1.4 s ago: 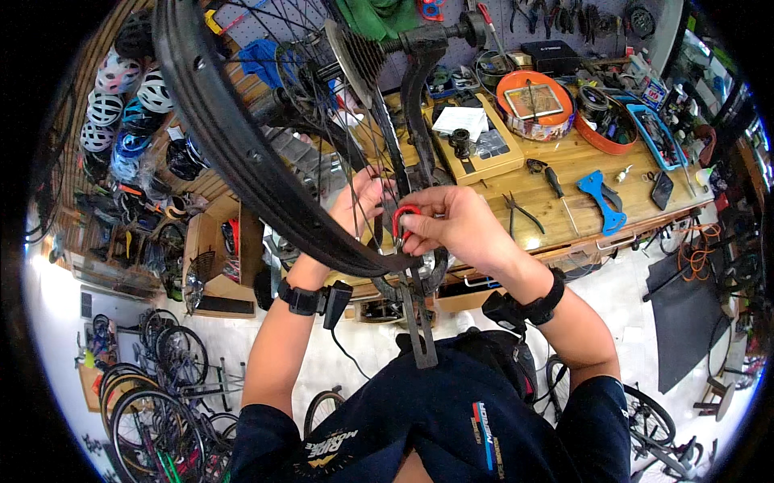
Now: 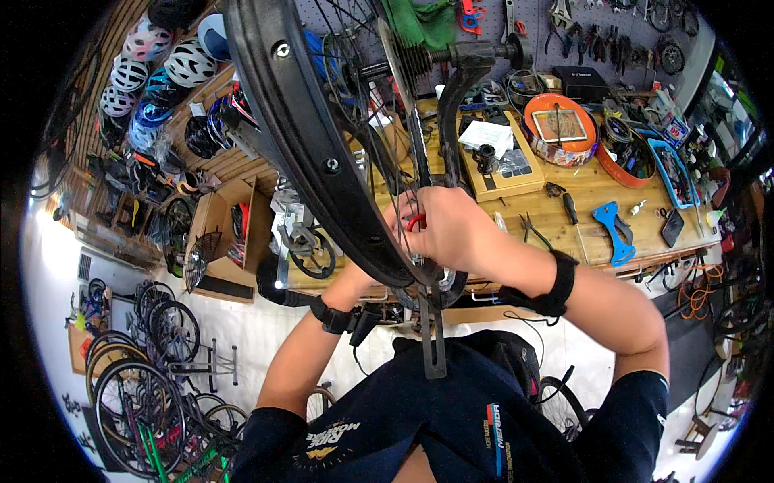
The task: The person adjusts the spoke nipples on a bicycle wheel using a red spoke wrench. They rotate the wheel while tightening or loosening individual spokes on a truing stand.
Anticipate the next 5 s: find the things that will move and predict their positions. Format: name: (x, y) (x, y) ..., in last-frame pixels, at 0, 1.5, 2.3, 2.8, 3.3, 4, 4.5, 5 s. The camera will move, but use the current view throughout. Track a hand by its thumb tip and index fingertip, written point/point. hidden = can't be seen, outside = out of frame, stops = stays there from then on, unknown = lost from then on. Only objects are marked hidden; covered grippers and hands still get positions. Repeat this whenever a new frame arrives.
red spoke wrench: (415, 223) (420, 227) (406, 229) (419, 235) (420, 229) (422, 220) (442, 208) (432, 235)
black bicycle wheel: (339, 133) (292, 155) (288, 155) (335, 155) (421, 149) (447, 154) (490, 143) (521, 112)
left hand: (423, 236)/(416, 191) (421, 231)/(414, 200) (417, 228)/(411, 198) (416, 224)/(408, 194) (446, 232)/(437, 233) (442, 224)/(431, 232) (459, 227)/(425, 220) (419, 228)/(458, 220)
right hand: (401, 236)/(415, 225) (402, 238)/(412, 232) (393, 230)/(417, 229) (403, 229)/(408, 214) (458, 233)/(445, 198) (511, 236)/(502, 225) (510, 235)/(503, 223) (531, 273)/(523, 254)

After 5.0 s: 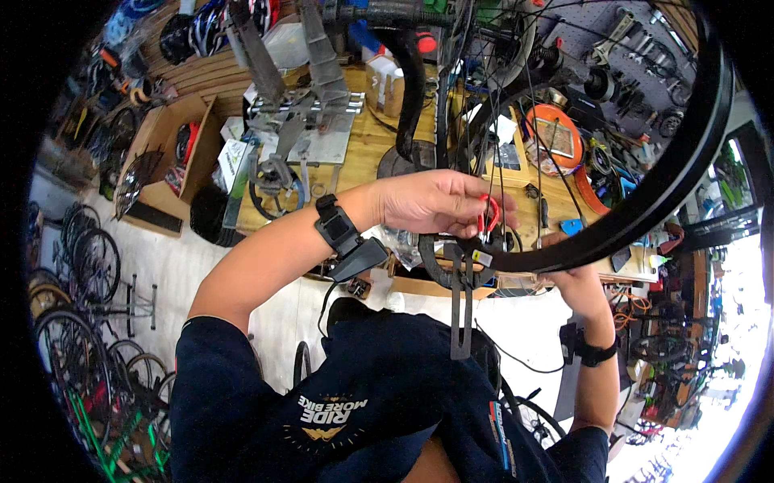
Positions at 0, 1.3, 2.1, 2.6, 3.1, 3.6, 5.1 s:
red spoke wrench: (489, 215) hidden hidden hidden (468, 191) (464, 205) (492, 205)
black bicycle wheel: (580, 133) (480, 156) (541, 182) (530, 156) (443, 118) (387, 85) (572, 131)
left hand: (486, 205)/(512, 207) (514, 216)/(475, 209) (569, 193)/(541, 195) (522, 199)/(508, 215) (488, 202)/(450, 207) (457, 132)/(427, 117) (504, 154)/(482, 172)
right hand: (542, 269)/(539, 251) (539, 268)/(534, 259) (530, 311)/(525, 301) (527, 296)/(523, 286) (511, 235)/(505, 223) (476, 202)/(480, 197) (475, 221)/(468, 210)

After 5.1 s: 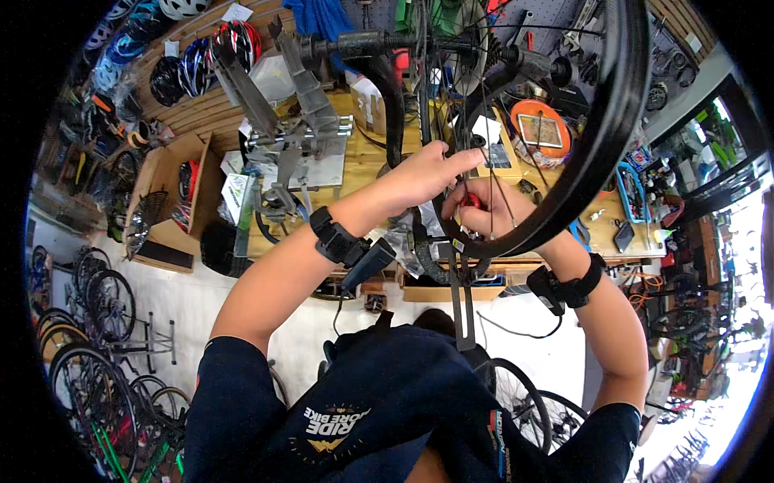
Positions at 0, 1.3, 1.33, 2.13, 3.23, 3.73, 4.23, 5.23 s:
red spoke wrench: (472, 203) (465, 211) (466, 212) (504, 144) (490, 210) (479, 204) (469, 198) hidden
black bicycle wheel: (538, 121) (534, 110) (534, 111) (526, 82) (521, 75) (530, 82) (516, 121) (525, 133)
left hand: (476, 155)/(462, 174) (465, 212)/(482, 201) (467, 212)/(482, 201) (439, 138)/(434, 132) (503, 162)/(477, 181) (483, 187)/(455, 195) (494, 214)/(459, 217) (490, 180)/(487, 191)
right hand: (457, 220)/(452, 211) (523, 227)/(518, 222) (523, 227)/(518, 223) (508, 143)/(503, 148) (484, 188)/(468, 192) (470, 195)/(464, 181) (529, 198)/(528, 179) (534, 248)/(534, 241)

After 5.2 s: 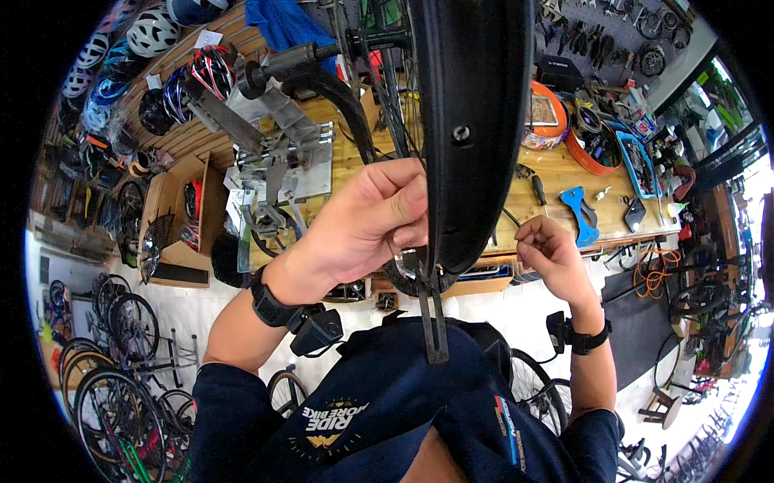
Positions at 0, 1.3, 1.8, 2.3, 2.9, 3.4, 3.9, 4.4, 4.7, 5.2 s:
red spoke wrench: hidden hidden hidden hidden hidden hidden (575, 212) (546, 258) (549, 263) (542, 271)
black bicycle wheel: (466, 127) (402, 136) (439, 127) (440, 113) (446, 107) (455, 105) (480, 141) (457, 160) (462, 146) (468, 137)

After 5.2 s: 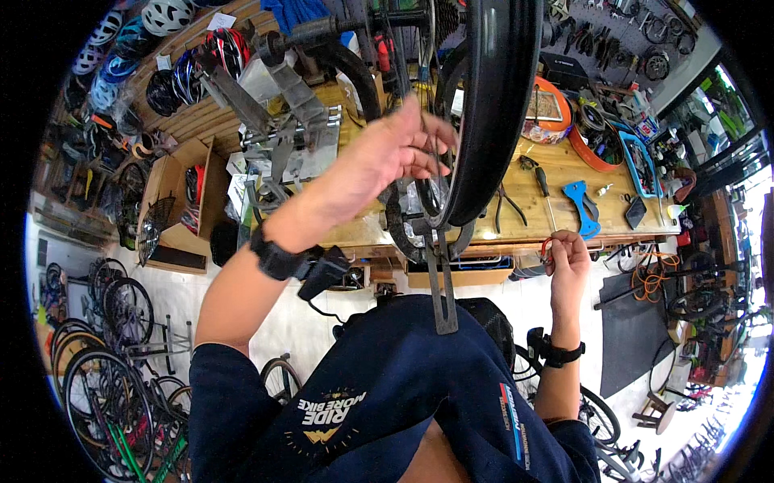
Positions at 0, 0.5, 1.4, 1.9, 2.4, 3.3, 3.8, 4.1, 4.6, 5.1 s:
red spoke wrench: (548, 252) (527, 251) hidden hidden hidden hidden hidden hidden hidden hidden
black bicycle wheel: (484, 103) (472, 99) (472, 99) (441, 94) (465, 93) (487, 118) (476, 125) (485, 100) (499, 143) (536, 128)
left hand: (404, 90)/(456, 136) (375, 162)/(376, 147) (441, 296)/(437, 312) (448, 308)/(439, 331) (376, 277)/(379, 286) (413, 145)/(426, 104) (359, 104)/(406, 75) (407, 131)/(395, 114) (362, 93)/(422, 49) (419, 115)/(411, 118)
right hand: (557, 238)/(554, 235) (535, 225)/(529, 234) (439, 254)/(423, 243) (504, 146)/(515, 84) (514, 258)/(511, 239) (517, 290)/(514, 290) (534, 274)/(533, 274) (532, 276)/(530, 275) (515, 298)/(514, 298) (512, 310)/(510, 311)

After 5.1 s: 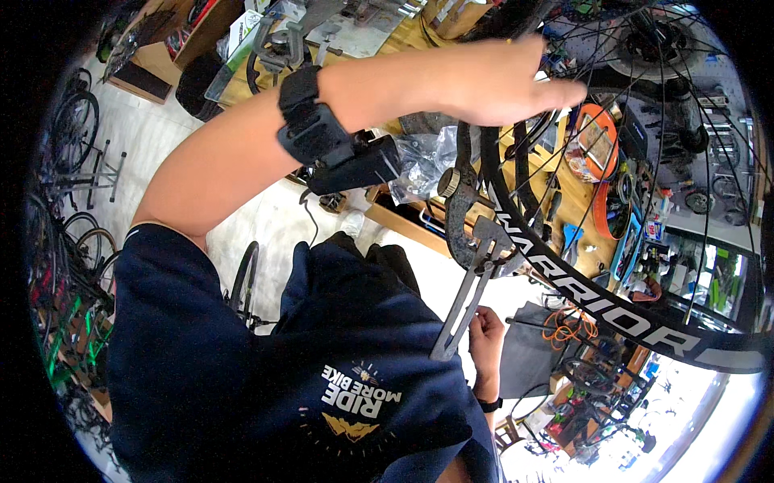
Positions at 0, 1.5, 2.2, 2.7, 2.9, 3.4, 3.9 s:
black bicycle wheel: (623, 193) (596, 213) (594, 209) (600, 190) (599, 198) (602, 201) (599, 207)
left hand: (577, 106)/(543, 87) (748, 177)/(686, 111) (733, 247)/(675, 145) (604, 120)/(555, 117) (702, 168)/(649, 148) unknown
right hand: (471, 313)/(467, 311) (451, 306)/(449, 303) (452, 312)/(450, 309) (447, 309)/(445, 307) stops

